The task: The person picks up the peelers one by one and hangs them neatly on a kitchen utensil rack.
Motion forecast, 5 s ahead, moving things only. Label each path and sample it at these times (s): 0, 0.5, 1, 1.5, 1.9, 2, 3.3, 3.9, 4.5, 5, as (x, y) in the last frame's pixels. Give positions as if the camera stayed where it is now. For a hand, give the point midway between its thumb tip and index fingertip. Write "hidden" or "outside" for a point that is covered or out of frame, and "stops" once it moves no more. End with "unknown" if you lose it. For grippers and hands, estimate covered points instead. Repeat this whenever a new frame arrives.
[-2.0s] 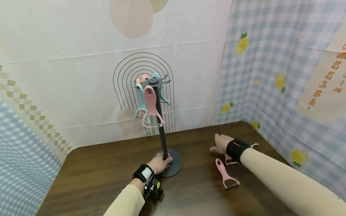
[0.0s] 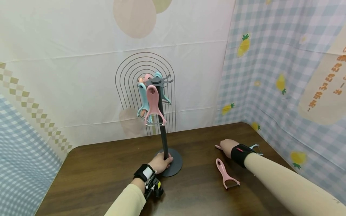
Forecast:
pink peeler: (220, 148) (208, 139) (193, 113) (184, 95) (177, 84) (176, 84) (169, 89) (168, 94) stops
right hand: (224, 150) (211, 141) (195, 117) (184, 99) (177, 90) (176, 89) (170, 93) (183, 97) (200, 123) (213, 148)

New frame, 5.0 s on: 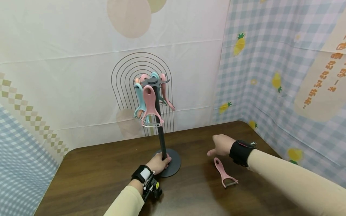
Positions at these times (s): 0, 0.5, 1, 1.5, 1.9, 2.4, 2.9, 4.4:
pink peeler: (223, 173) (223, 173) (222, 170) (215, 165) (212, 160) (210, 155) (203, 138) (174, 89)
right hand: (211, 147) (220, 165) (220, 167) (217, 166) (217, 164) (216, 157) (207, 141) (176, 96)

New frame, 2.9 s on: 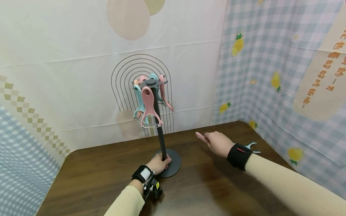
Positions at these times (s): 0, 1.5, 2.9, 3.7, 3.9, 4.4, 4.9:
pink peeler: (203, 139) (173, 90) (165, 99) stops
light blue peeler: (249, 146) (249, 146) (249, 146) (249, 146) (249, 146) (234, 145) (236, 144)
right hand: (206, 142) (175, 97) (181, 103) (222, 128) (231, 134) (243, 144) (245, 145)

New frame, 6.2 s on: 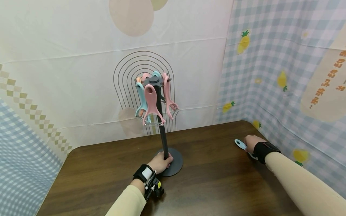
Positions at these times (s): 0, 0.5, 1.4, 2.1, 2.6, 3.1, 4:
light blue peeler: (244, 147) (243, 148) (241, 150) (213, 122) (196, 110) (178, 100) (169, 104)
right hand: (247, 149) (247, 150) (243, 148) (214, 121) (198, 108) (181, 98) (171, 104)

